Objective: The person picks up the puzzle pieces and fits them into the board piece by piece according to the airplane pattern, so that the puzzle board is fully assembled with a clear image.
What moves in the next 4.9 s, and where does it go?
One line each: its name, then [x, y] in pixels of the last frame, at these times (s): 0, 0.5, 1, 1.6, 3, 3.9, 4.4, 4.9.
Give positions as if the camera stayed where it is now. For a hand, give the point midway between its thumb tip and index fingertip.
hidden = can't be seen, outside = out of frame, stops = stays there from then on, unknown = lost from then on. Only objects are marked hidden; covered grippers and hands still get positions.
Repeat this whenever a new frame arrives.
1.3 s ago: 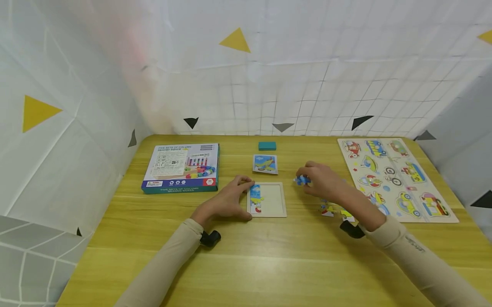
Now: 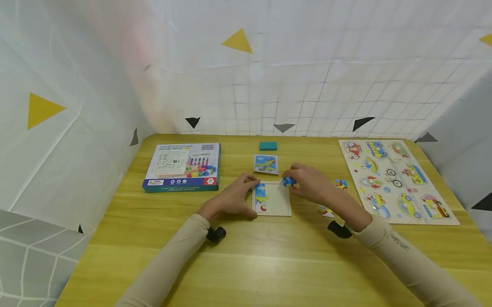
blue sky puzzle piece: [288, 182] [280, 185] [274, 186] stops
right hand: [291, 184] [283, 188] [277, 189] [277, 189] [277, 188] [315, 190] [325, 194] [327, 196]

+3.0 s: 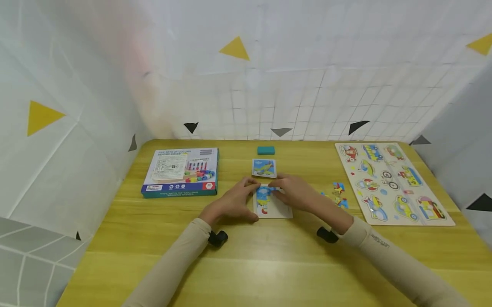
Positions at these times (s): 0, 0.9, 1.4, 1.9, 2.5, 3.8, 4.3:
yellow and blue airplane body puzzle piece: [323, 196] [323, 196] [323, 196] [323, 196] [322, 195] [304, 188] [294, 191]
right hand: [276, 191] [313, 192] [323, 196] [325, 198] [324, 199] [305, 192] [295, 194]

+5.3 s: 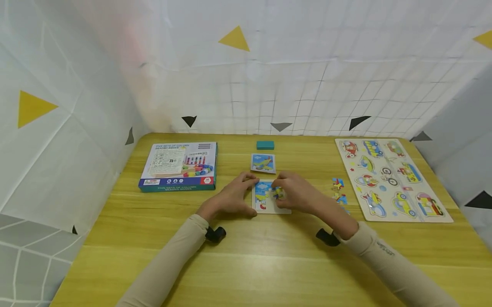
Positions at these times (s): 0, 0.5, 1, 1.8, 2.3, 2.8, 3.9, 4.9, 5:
right hand: [279, 196] [274, 198] [273, 199] [272, 196] [298, 193] [321, 201] [323, 211] stops

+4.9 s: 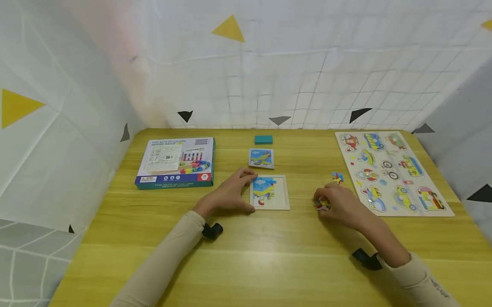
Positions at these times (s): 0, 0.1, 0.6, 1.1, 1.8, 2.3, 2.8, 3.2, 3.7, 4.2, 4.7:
red, yellow and white puzzle piece: [323, 204] [323, 203] [321, 203] [315, 201] [296, 197] [282, 197] [274, 198] [269, 199] stops
right hand: [323, 207] [323, 207] [322, 206] [317, 203] [297, 199] [284, 201] [276, 202] [272, 203] stops

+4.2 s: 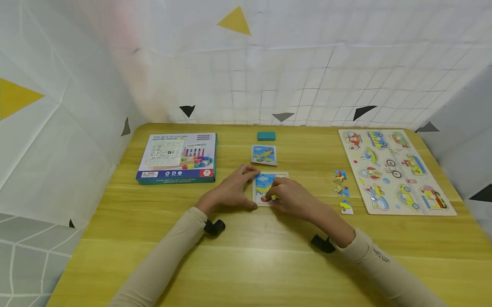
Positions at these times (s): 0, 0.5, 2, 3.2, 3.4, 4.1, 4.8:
blue and red airplane tail puzzle piece: [340, 175] [340, 175] [340, 174] [340, 170] [338, 169] [323, 170] [309, 172]
right hand: [273, 202] [274, 202] [340, 178] [340, 173] [338, 171] [324, 172] [310, 175]

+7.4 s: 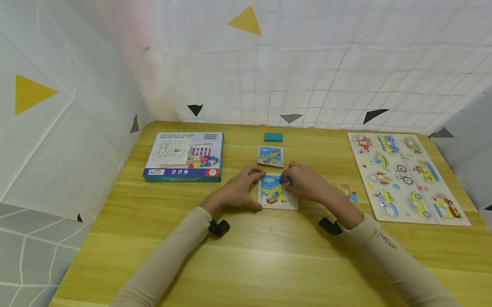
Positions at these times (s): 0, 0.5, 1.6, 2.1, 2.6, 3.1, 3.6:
right hand: [288, 185] [288, 186] [318, 184] [336, 190] [348, 196] stops

